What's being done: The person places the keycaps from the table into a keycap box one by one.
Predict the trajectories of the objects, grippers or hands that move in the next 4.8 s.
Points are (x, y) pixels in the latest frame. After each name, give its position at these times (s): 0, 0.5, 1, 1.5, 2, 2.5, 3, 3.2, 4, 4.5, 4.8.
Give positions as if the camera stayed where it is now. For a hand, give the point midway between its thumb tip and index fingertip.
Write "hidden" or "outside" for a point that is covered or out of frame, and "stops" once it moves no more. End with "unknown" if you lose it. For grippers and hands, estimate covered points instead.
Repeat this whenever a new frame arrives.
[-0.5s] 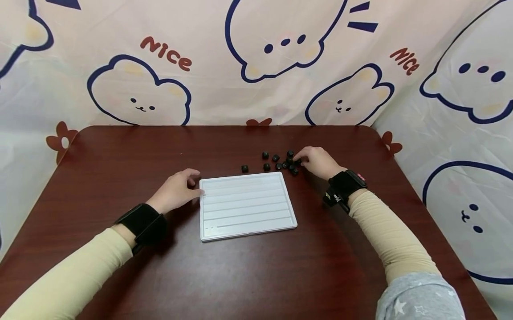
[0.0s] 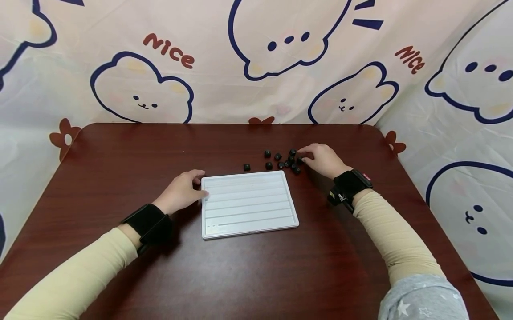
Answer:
black keycap: (299, 161) (299, 159) (300, 160) (300, 160) (298, 159) (279, 164) (254, 173) (249, 175) (226, 179) (219, 180) (217, 181)
right hand: (310, 156) (306, 161) (307, 160) (308, 160) (307, 159) (287, 163) (262, 174) (257, 176) (234, 181) (228, 182) (225, 182)

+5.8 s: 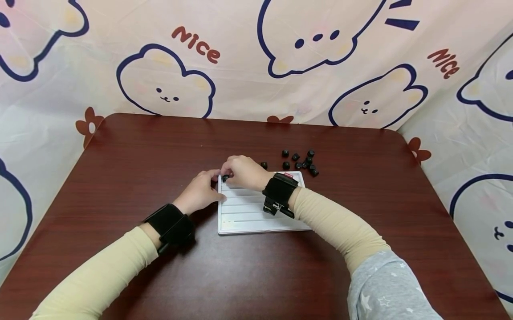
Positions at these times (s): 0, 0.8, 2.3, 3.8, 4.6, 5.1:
right hand: (233, 179) (233, 179) (294, 172) (323, 175) stops

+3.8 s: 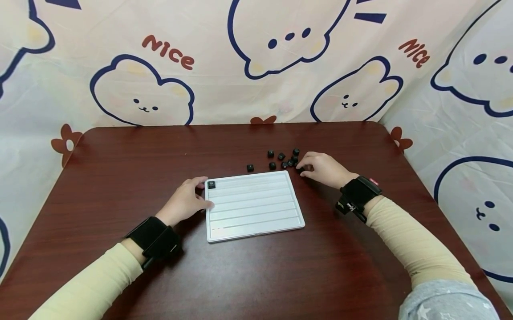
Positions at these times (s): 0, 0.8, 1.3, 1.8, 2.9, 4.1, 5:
black keycap: (301, 170) (302, 168) (301, 170) (301, 169) (278, 175) (260, 178) (249, 180)
right hand: (308, 172) (307, 171) (309, 171) (308, 171) (286, 178) (268, 181) (256, 183)

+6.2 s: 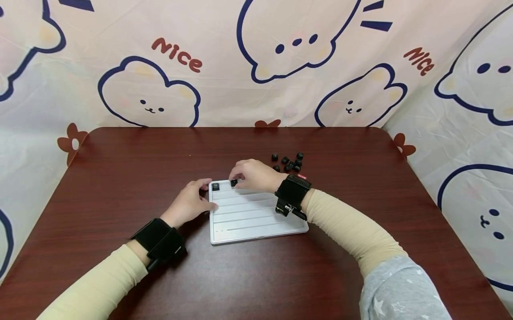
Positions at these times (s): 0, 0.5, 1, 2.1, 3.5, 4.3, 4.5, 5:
black keycap: (233, 182) (227, 184) (224, 185) stops
right hand: (241, 185) (234, 187) (231, 187) (232, 188) (233, 187) (244, 179) (255, 173) (290, 163)

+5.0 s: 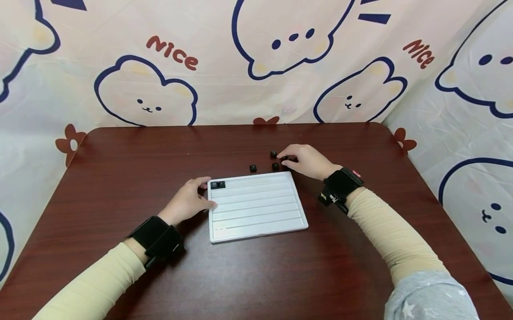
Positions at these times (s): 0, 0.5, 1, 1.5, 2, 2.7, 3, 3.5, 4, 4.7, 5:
right hand: (289, 161) (303, 154) (305, 157) (307, 159) (307, 159) (309, 160) (309, 163) stops

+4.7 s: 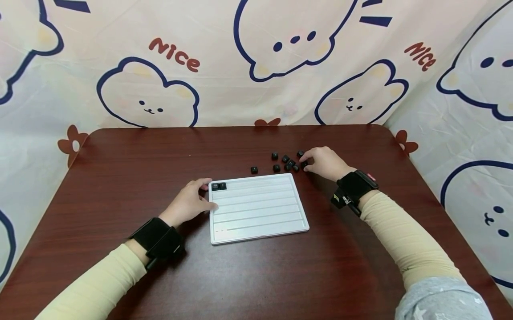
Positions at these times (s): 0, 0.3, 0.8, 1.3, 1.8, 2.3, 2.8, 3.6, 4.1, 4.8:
black keycap: (304, 164) (304, 165) (299, 167) (290, 168) (279, 170) (268, 171) (258, 174) (241, 182) (233, 183) (229, 185)
right hand: (311, 165) (310, 166) (306, 168) (299, 170) (288, 172) (275, 175) (265, 178) (248, 185) (241, 186) (237, 187)

